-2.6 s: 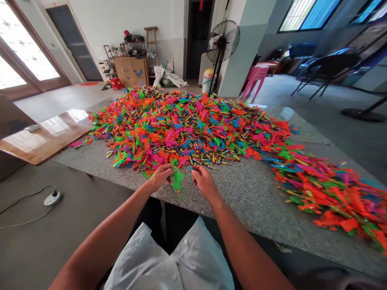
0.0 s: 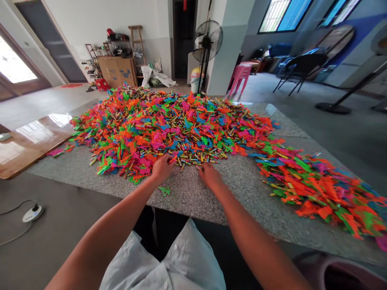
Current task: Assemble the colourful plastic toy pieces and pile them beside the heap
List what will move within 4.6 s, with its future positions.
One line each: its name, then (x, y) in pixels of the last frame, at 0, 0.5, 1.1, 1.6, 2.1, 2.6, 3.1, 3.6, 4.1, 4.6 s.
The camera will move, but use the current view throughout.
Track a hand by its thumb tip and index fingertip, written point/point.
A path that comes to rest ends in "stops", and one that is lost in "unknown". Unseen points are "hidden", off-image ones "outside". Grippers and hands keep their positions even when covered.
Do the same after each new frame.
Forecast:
orange plastic toy gun: (172, 161) (176, 180) (176, 185) (175, 189) (182, 195) hidden hidden hidden hidden hidden
small metallic toy barrel: hidden (180, 175) (181, 178) (179, 180) (186, 188) hidden hidden hidden hidden hidden
orange plastic toy gun: hidden hidden hidden hidden hidden hidden (153, 162) (161, 172) (165, 178) (163, 178)
small blue toy barrel: hidden hidden hidden hidden hidden hidden hidden (178, 168) (171, 171) (172, 176)
left hand: (175, 161)/(173, 161) (177, 181)/(172, 185) (176, 185)/(172, 189) (177, 188)/(172, 191) (183, 192)/(180, 193) (155, 164)/(154, 154) (152, 162)/(152, 159) (160, 169)/(158, 169) (168, 177)/(167, 174) (168, 180)/(168, 180)
right hand: (200, 169)/(201, 169) (184, 174)/(180, 173) (183, 179)/(179, 176) (185, 184)/(179, 180) (192, 192)/(187, 187) (234, 164)/(234, 160) (187, 165)/(187, 160) (178, 167)/(179, 166) (176, 173)/(174, 171) (176, 175)/(173, 176)

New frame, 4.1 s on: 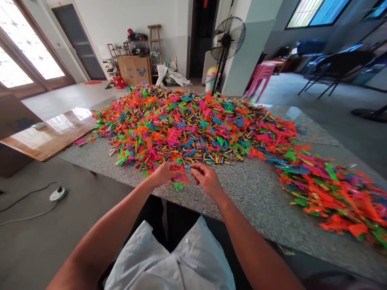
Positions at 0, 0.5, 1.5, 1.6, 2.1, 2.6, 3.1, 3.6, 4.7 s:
orange plastic toy gun: (181, 174) (178, 174) (192, 178) (211, 172) hidden hidden hidden hidden hidden
small blue toy barrel: (187, 168) (187, 172) (199, 178) (221, 174) hidden hidden hidden hidden hidden
pink plastic toy gun: hidden hidden hidden hidden hidden (166, 159) (176, 165) (175, 166) (199, 179)
small gold toy barrel: hidden hidden hidden hidden hidden (195, 161) (183, 168) (186, 168) (208, 178)
left hand: (184, 173)/(182, 170) (183, 176)/(183, 176) (188, 178)/(192, 167) (185, 175)/(185, 164) (174, 170)/(171, 166) (167, 159)/(166, 162) (179, 168)/(178, 166) (180, 167)/(177, 166) (184, 175)/(184, 166)
right hand: (192, 169)/(190, 168) (192, 171)/(189, 172) (205, 177)/(201, 176) (227, 174)/(224, 173) (204, 164)/(202, 164) (193, 163)/(193, 162) (183, 169)/(183, 169) (189, 168)/(189, 167) (210, 174)/(209, 176)

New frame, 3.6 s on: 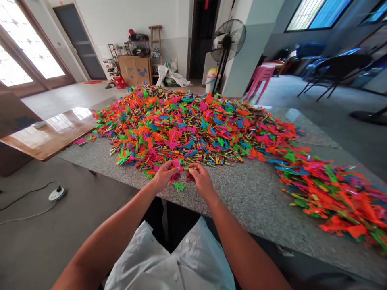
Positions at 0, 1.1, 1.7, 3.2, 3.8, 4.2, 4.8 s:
pink plastic toy gun: (176, 167) (199, 179) hidden hidden hidden hidden hidden
small gold toy barrel: (186, 168) (208, 179) hidden hidden hidden hidden hidden
pink plastic toy gun: hidden hidden (173, 138) (176, 166) (195, 181) hidden hidden
small gold toy barrel: hidden hidden (209, 166) (185, 169) (203, 183) hidden hidden
left hand: (181, 167)/(178, 167) (184, 175)/(185, 167) (175, 149)/(174, 144) (179, 163)/(178, 169) (191, 169)/(189, 174) (169, 160)/(171, 152) (175, 163)/(175, 161)
right hand: (190, 169)/(189, 167) (210, 174)/(209, 176) (209, 168)/(208, 168) (185, 171)/(185, 171) (205, 182)/(205, 183) (230, 171)/(228, 170) (180, 166)/(184, 165)

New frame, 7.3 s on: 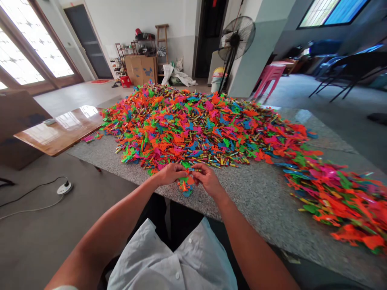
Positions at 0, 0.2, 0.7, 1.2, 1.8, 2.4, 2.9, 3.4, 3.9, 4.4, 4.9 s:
orange plastic toy gun: (190, 179) (188, 182) (189, 184) (196, 193) hidden hidden hidden hidden hidden hidden hidden
small blue toy barrel: (191, 169) (191, 171) (194, 176) (200, 188) hidden hidden hidden hidden hidden hidden hidden
blue plastic toy gun: (187, 193) (187, 193) (187, 193) (188, 190) (188, 188) (176, 170) (182, 171) (182, 171) (214, 173) hidden hidden
small metallic toy barrel: hidden hidden hidden hidden hidden (200, 167) (191, 170) (190, 171) (221, 175) hidden hidden
left hand: (188, 174)/(185, 178) (188, 175)/(185, 178) (191, 179)/(188, 180) (196, 185)/(195, 186) (191, 188)/(182, 183) (180, 165)/(175, 166) (184, 165)/(180, 166) (185, 167)/(180, 167) (188, 177)/(187, 175) (189, 175)/(189, 171) (193, 152)/(191, 153)
right hand: (192, 172)/(192, 169) (192, 175)/(192, 171) (194, 180)/(194, 176) (201, 191)/(200, 188) (217, 165)/(216, 164) (197, 167)/(197, 166) (192, 173)/(192, 171) (193, 176)/(191, 174) (215, 177)/(214, 178) (206, 167)/(205, 165) (203, 171)/(203, 173)

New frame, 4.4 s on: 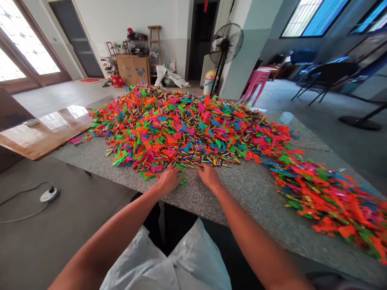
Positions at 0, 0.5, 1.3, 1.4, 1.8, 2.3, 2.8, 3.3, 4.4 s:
blue plastic toy gun: hidden (186, 149) (180, 166) (180, 166) (178, 165) (179, 168) (182, 174) (184, 178) hidden
small gold toy barrel: (199, 167) (194, 172) (189, 169) (189, 169) (188, 170) (188, 173) (190, 179) (191, 181) hidden
left hand: (182, 176)/(183, 172) (186, 154)/(184, 155) (185, 171)/(182, 172) (184, 170)/(181, 172) (182, 169)/(179, 171) (182, 172)/(181, 176) (185, 180)/(182, 183) (188, 184)/(184, 187) (170, 163)/(167, 159)
right hand: (199, 168)/(198, 166) (196, 172)/(196, 173) (193, 168)/(193, 168) (193, 169)/(193, 168) (187, 175)/(186, 174) (190, 176)/(184, 175) (193, 181)/(188, 183) (192, 184)/(190, 186) (184, 183)/(182, 180)

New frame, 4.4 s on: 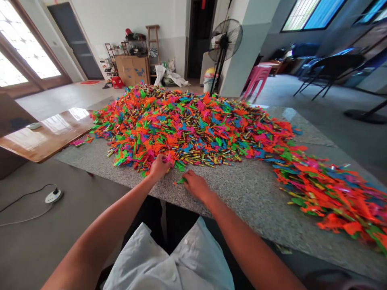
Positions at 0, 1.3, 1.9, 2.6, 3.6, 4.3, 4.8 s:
pink plastic toy gun: (169, 160) (171, 166) (171, 168) hidden hidden hidden hidden
green plastic toy gun: hidden hidden hidden (178, 167) (179, 167) (185, 171) (187, 171)
left hand: (171, 162)/(167, 159) (176, 167)/(174, 170) (176, 168)/(174, 172) (172, 166)/(173, 163) (177, 172)/(176, 169) (180, 171)/(186, 165) (184, 176)/(185, 169)
right hand: (185, 182)/(183, 180) (184, 175)/(183, 172) (184, 178)/(181, 175) (231, 161)/(229, 161) (193, 179)/(195, 181) stops

